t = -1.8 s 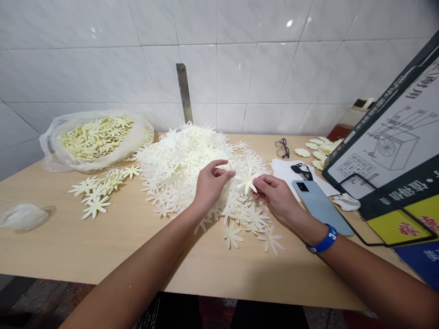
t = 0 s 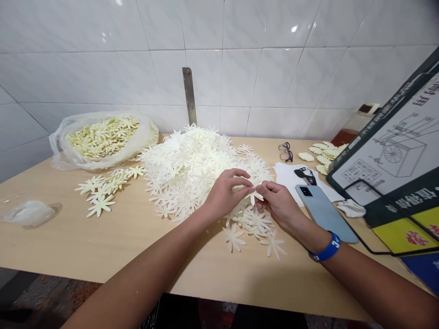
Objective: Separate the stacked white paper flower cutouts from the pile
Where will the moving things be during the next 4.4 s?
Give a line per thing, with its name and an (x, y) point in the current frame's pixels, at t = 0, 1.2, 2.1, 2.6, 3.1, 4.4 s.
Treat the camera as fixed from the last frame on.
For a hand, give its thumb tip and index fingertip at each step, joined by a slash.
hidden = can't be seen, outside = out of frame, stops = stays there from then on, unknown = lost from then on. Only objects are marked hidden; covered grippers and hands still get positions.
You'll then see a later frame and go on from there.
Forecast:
small stack of white paper flower cutouts: (254, 195) (253, 187) (253, 189) (253, 187) (263, 187) (252, 190)
white paper flower cutout: hidden hidden hidden hidden (230, 166) (247, 189)
left hand: (253, 187)/(253, 188) (250, 186)/(254, 181) (255, 189)/(256, 190) (253, 185)/(252, 185) (230, 161)/(228, 162) (254, 191)/(253, 194)
right hand: (255, 185)/(263, 198) (255, 185)/(252, 191) (256, 188)/(254, 195) (259, 187)/(256, 193) (262, 180)/(267, 194) (257, 191)/(255, 194)

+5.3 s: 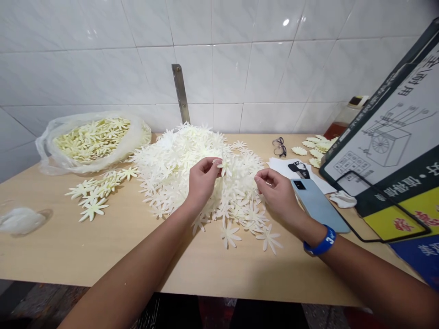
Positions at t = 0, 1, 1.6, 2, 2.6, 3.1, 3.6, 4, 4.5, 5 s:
small stack of white paper flower cutouts: (257, 180) (249, 185) (262, 180) (264, 178) (261, 171) (258, 176) (258, 178) (260, 180) (261, 186) (256, 180)
left hand: (224, 162)/(224, 164) (249, 186)/(250, 188) (225, 159)/(223, 164) (224, 160)/(222, 165) (223, 160)/(222, 164) (225, 161)/(223, 165) (228, 162)/(226, 166) stops
right hand: (256, 177)/(258, 183) (254, 182)/(251, 186) (265, 171)/(264, 175) (264, 170)/(266, 171) (261, 172)/(264, 166) (261, 173)/(263, 162) (258, 174)/(263, 174) (256, 175)/(257, 181) (254, 177)/(262, 188) (255, 177)/(257, 174)

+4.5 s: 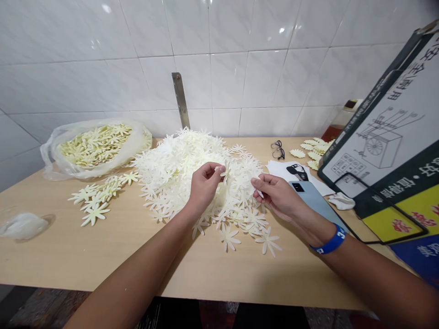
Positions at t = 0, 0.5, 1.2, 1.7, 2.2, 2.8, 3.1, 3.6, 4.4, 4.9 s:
small stack of white paper flower cutouts: (259, 189) (254, 183) (258, 183) (261, 192) (260, 194) (246, 184) (244, 190) (260, 182) (243, 190) (245, 189)
left hand: (227, 167)/(224, 172) (226, 167)/(224, 172) (227, 169)/(225, 173) (227, 168)/(224, 172) (228, 168)/(224, 172) (245, 184)/(242, 188) (247, 190)/(245, 194) (229, 169)/(227, 173) (248, 191)/(239, 193) (248, 190)/(242, 192)
right hand: (251, 180)/(259, 191) (253, 180)/(255, 177) (248, 186)/(256, 187) (251, 180)/(254, 191) (249, 182)/(245, 185) (253, 185)/(249, 185) (249, 190)/(245, 191) (260, 174)/(261, 181) (246, 190)/(244, 194) (248, 189)/(247, 193)

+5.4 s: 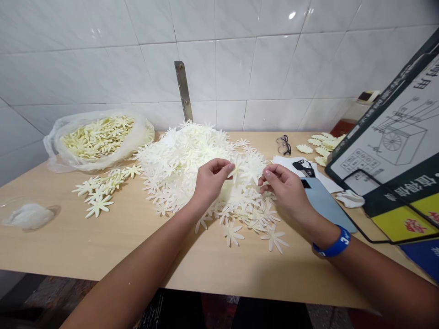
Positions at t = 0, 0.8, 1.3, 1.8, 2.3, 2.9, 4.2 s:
small stack of white paper flower cutouts: (264, 177) (252, 179) (250, 184) (264, 172) (259, 180) (250, 177) (277, 161)
left hand: (236, 165)/(233, 168) (256, 179)/(254, 182) (253, 177)/(235, 194) (246, 167)/(232, 184) (240, 168)/(242, 171) (251, 176)/(247, 182) (247, 171)/(245, 178)
right hand: (263, 171)/(263, 176) (263, 174)/(263, 178) (252, 181)/(253, 184) (261, 168)/(267, 172) (259, 175)/(258, 182) (256, 176)/(255, 171) (279, 160)/(278, 164)

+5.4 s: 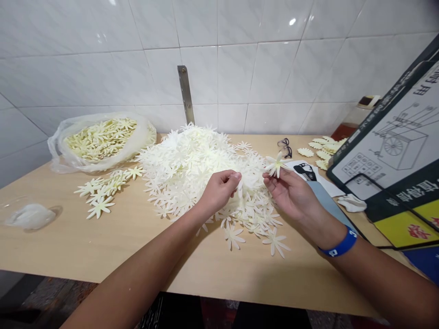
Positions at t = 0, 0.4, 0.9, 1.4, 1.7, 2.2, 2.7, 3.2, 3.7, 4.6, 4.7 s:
small stack of white paper flower cutouts: (276, 165) (275, 165) (271, 169) (265, 174) (259, 179) (249, 186) (255, 186) (249, 182) (249, 188) (261, 181) (254, 185)
left hand: (244, 174)/(234, 189) (239, 169)/(231, 186) (239, 171)/(237, 166) (232, 166)/(228, 181) (243, 172)/(243, 166) (244, 177)/(243, 167) (255, 185)/(257, 183) (245, 179)/(246, 178) (251, 184)/(246, 188) (243, 175)/(240, 176) (252, 181)/(249, 183)
right hand: (274, 168)/(276, 171) (272, 170)/(273, 171) (268, 172)/(267, 174) (264, 177)/(268, 179) (258, 180)/(262, 184) (251, 186)/(251, 191) (256, 182)/(257, 191) (256, 181)/(255, 183) (250, 186)/(249, 188) (260, 177)/(261, 184) (255, 184)/(256, 190)

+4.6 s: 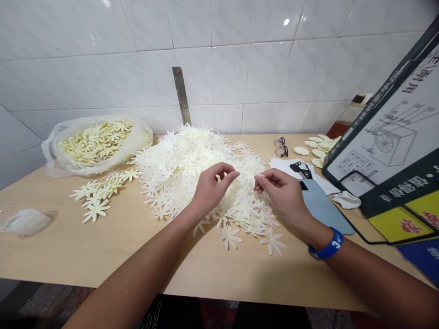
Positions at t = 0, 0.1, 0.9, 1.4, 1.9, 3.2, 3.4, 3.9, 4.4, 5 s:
small stack of white paper flower cutouts: (257, 181) (250, 184) (262, 172) (263, 169) (261, 167) (257, 179) (257, 174) (254, 180) (251, 188) (255, 181)
left hand: (239, 174)/(236, 176) (248, 181)/(245, 183) (218, 166)/(222, 163) (231, 177)/(233, 175) (232, 172)/(231, 165) (235, 168)/(234, 172) (231, 167)/(228, 165) (229, 169)/(232, 164) (247, 184)/(250, 184) (230, 167)/(224, 166)
right hand: (255, 177)/(256, 183) (251, 183)/(251, 189) (261, 171)/(260, 176) (261, 170)/(261, 177) (264, 169)/(260, 172) (257, 175)/(255, 182) (258, 172)/(256, 177) (254, 176)/(254, 183) (249, 182)/(252, 193) (255, 176)/(255, 184)

